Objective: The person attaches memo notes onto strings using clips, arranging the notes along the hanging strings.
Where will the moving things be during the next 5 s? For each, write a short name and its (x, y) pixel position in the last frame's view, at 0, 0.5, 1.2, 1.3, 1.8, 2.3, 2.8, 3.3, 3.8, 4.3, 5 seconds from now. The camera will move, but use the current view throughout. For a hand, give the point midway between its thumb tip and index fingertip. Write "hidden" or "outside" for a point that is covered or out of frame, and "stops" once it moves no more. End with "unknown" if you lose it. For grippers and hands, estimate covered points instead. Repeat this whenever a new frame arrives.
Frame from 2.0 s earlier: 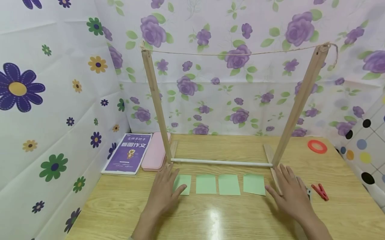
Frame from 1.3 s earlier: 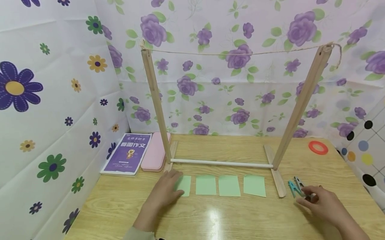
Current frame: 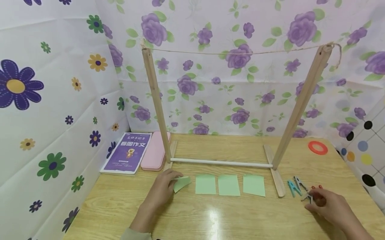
green memo note: (182, 183) (182, 176) (177, 171) (178, 171) (173, 165) (175, 162) (174, 158) (175, 150) (177, 140) (178, 129) (177, 113)
gray clothespin: (309, 197) (307, 196) (311, 196) (312, 196) (314, 196) (321, 175) (311, 164) (294, 148) (272, 135) (250, 116) (220, 79)
left hand: (178, 176) (177, 172) (171, 165) (172, 164) (169, 164) (168, 159) (168, 157) (170, 150) (171, 142) (171, 132) (169, 119)
right hand: (300, 197) (305, 196) (304, 198) (304, 199) (310, 203) (318, 177) (309, 162) (294, 148) (273, 135) (252, 115) (225, 75)

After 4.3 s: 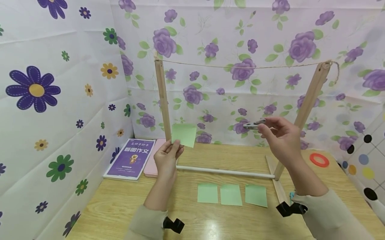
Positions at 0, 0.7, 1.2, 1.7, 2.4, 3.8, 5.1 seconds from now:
green memo note: (183, 135) (184, 119) (180, 108) (177, 96) (175, 85) (175, 83) (172, 86)
gray clothespin: (254, 125) (227, 89) (200, 57) (184, 55) (177, 59) (174, 67) (174, 66)
left hand: (176, 138) (175, 125) (170, 114) (167, 104) (164, 95) (164, 93) (167, 102)
right hand: (256, 123) (231, 85) (202, 48) (182, 46) (174, 50) (167, 61) (216, 123)

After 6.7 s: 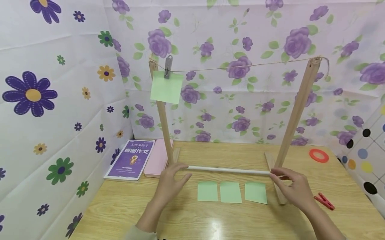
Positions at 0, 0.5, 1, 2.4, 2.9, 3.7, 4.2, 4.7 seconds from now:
green memo note: (208, 191) (208, 191) (208, 191) (202, 189) (206, 185) (200, 164) (205, 153) (207, 143)
turquoise clothespin: (293, 196) (293, 196) (293, 196) (299, 189) (299, 177) (289, 171) (281, 160) (269, 143)
left hand: (188, 169) (192, 176) (196, 179) (199, 194) (200, 186) (195, 165) (198, 158) (198, 146)
right hand: (266, 171) (283, 176) (283, 189) (293, 192) (294, 178) (289, 168) (283, 155) (271, 140)

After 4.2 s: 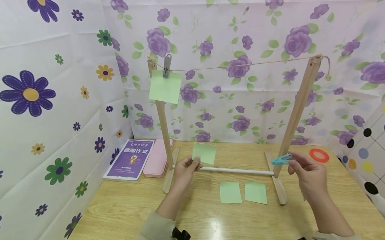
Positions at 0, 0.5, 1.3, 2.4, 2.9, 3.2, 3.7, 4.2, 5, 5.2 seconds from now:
green memo note: (205, 153) (206, 142) (208, 124) (209, 103) (208, 98) (207, 95) (208, 91) stops
turquoise clothespin: (282, 160) (269, 143) (247, 110) (222, 62) (213, 62) (211, 65) (211, 68) stops
left hand: (198, 158) (197, 145) (199, 129) (199, 110) (198, 106) (197, 104) (198, 99) stops
right hand: (283, 155) (271, 139) (250, 103) (222, 51) (209, 52) (208, 54) (206, 59) (204, 63) (202, 64) (202, 60)

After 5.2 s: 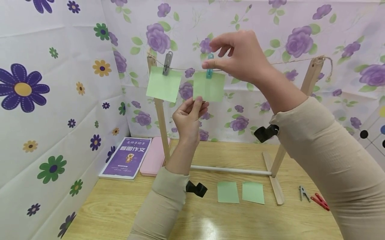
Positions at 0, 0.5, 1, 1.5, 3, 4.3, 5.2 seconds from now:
left hand: (198, 97) (199, 99) (200, 103) (200, 119) (216, 176) (222, 190) (221, 194)
right hand: (204, 58) (213, 69) (222, 93) (234, 120) (280, 175) (297, 196) (298, 196)

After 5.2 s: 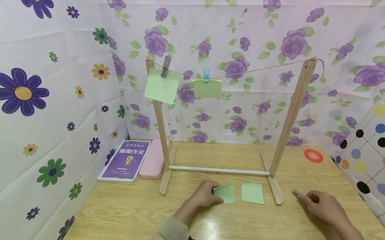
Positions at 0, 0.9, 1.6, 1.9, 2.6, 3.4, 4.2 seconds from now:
green memo note: (225, 193) (225, 195) (223, 181) (218, 172) (217, 149) (230, 133) (236, 112)
gray clothespin: (299, 195) (304, 200) (304, 183) (302, 177) (291, 160) (281, 121) (271, 83)
left hand: (220, 195) (218, 198) (217, 183) (214, 173) (208, 152) (217, 138) (223, 120)
right hand: (297, 196) (301, 202) (301, 181) (299, 173) (290, 157) (282, 119) (277, 78)

